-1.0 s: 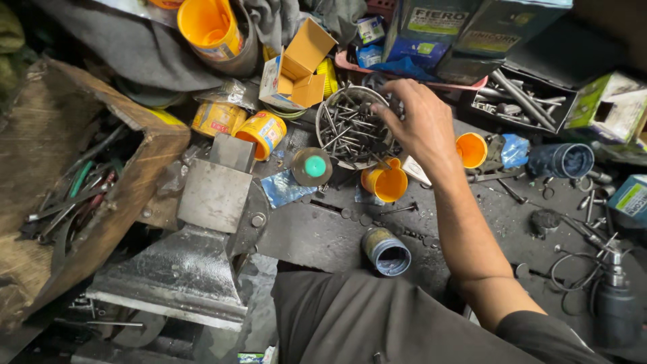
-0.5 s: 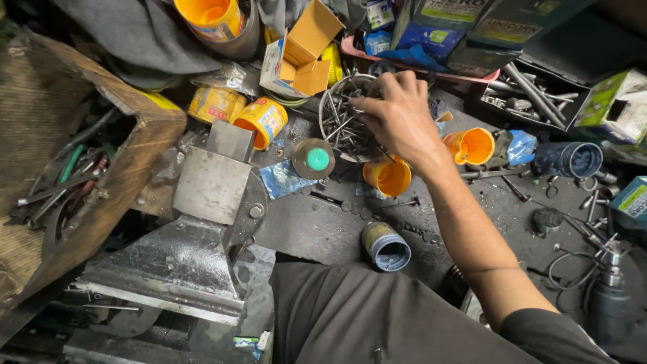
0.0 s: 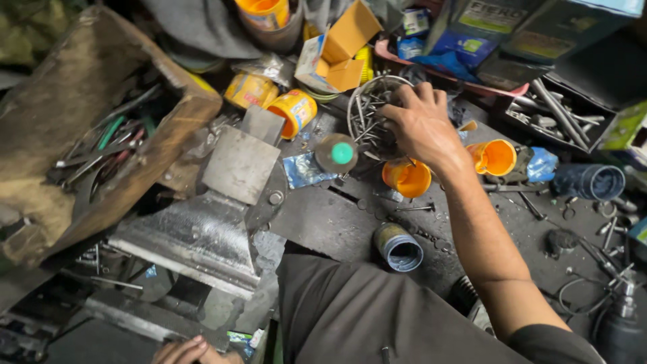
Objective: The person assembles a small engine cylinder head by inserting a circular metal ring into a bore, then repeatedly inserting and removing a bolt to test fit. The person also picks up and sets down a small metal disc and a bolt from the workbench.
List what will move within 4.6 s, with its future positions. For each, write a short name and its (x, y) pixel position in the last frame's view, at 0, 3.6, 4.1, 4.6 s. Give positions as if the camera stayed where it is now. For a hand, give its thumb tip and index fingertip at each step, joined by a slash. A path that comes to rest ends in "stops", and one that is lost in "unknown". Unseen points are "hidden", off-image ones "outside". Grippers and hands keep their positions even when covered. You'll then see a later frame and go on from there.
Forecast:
small round metal disc: hidden (471, 115) (461, 114) (447, 115)
right hand: (388, 127)/(381, 115) (462, 121)/(495, 116) (439, 110)/(454, 85) (428, 117)/(447, 82)

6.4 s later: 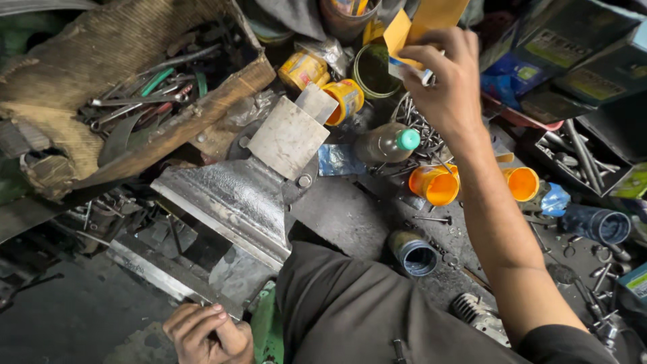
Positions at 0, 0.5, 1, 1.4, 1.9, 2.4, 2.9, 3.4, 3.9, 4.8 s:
open white and brown cardboard box: (419, 34) (380, 60) (380, 60) (380, 60) (380, 60) (380, 60) (380, 60) hidden hidden hidden
orange plastic tub with label: (343, 101) (340, 105) (414, 45) (337, 72) (337, 72) (337, 72) (337, 72) hidden hidden hidden
left hand: (211, 311)/(217, 315) (211, 312)/(216, 315) (202, 314)/(208, 320) (213, 312)/(219, 316) (229, 301)/(235, 305) (232, 299)/(235, 304) (228, 291)/(235, 293) (208, 285)/(225, 271) unknown
right hand: (405, 78)/(400, 60) (361, 119)/(332, 77) (402, 80)/(435, 6) (408, 58)/(432, 11) (515, 132)/(539, 120) (506, 126)/(525, 116) (441, 231)/(462, 227) (454, 332)/(462, 323) outside outside/(492, 355)

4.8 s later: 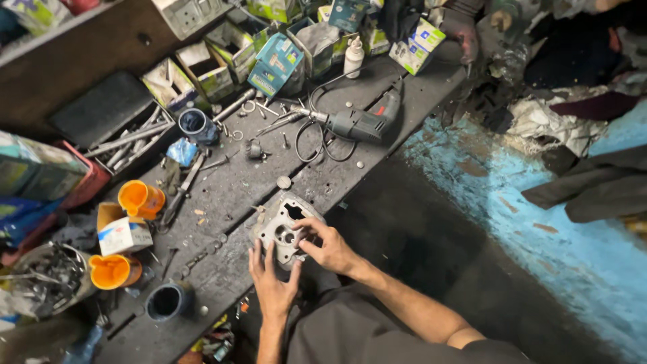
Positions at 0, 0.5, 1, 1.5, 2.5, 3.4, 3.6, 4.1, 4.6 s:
aluminium engine cylinder head: (288, 229) (294, 221) (295, 216) (269, 218) (279, 208) (271, 213) stops
small round metal disc: (303, 236) (341, 253) (360, 237) (411, 200) (437, 165) (402, 61) hidden hidden hidden
left hand: (299, 265)/(270, 242) (319, 255)/(294, 213) (302, 248)/(296, 199) (267, 246)/(259, 186) (255, 184)/(250, 186) (251, 191)/(241, 182) (262, 189)/(249, 178) (363, 143)/(348, 140) (374, 135)/(340, 141)
right hand: (302, 244)/(295, 228) (340, 257)/(339, 242) (358, 244)/(357, 229) (409, 201)/(409, 187) (439, 164)/(434, 158) (408, 59)/(402, 57) (403, 28)/(396, 24) outside outside

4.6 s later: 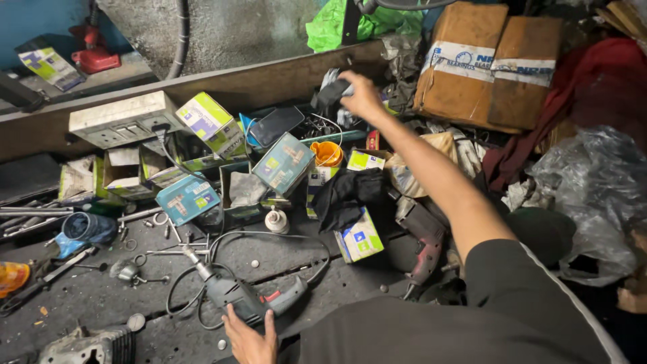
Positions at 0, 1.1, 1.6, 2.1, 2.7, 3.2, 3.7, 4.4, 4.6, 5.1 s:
aluminium engine cylinder head: (91, 349) (91, 349) (91, 349) (91, 349) (91, 349) (91, 349) (91, 349) (91, 349) (91, 349) outside
small round metal disc: hidden hidden hidden hidden (271, 288) outside outside outside outside outside
thin steel rod: hidden hidden (319, 119) (298, 180) (251, 322) outside outside outside outside outside
black and grey cloth bundle: (332, 92) (384, 103) (372, 106) (372, 106) (372, 106) hidden hidden hidden hidden hidden
left hand: (271, 308)/(224, 302) (271, 312)/(225, 307) (272, 315)/(227, 308) (272, 310)/(226, 305) (279, 310)/(248, 308) outside outside outside outside outside
right hand: (332, 92)/(329, 65) (336, 121)/(328, 105) (318, 124)/(322, 121) (327, 141)/(328, 143) (258, 288)/(260, 287) outside outside outside outside outside

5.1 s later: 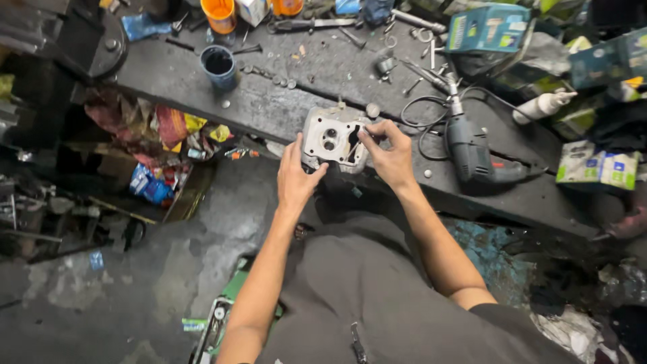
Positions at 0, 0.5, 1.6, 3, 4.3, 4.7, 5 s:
small round metal disc: (365, 132) (339, 135) (333, 149) stops
thin steel rod: (355, 148) (333, 142) hidden hidden hidden hidden hidden
left hand: (329, 163)/(298, 126) (310, 166)/(313, 164) (320, 164)/(315, 158) stops
right hand: (361, 136)/(370, 132) (338, 134)/(346, 131) (334, 164)/(329, 145) (331, 156)/(332, 142) stops

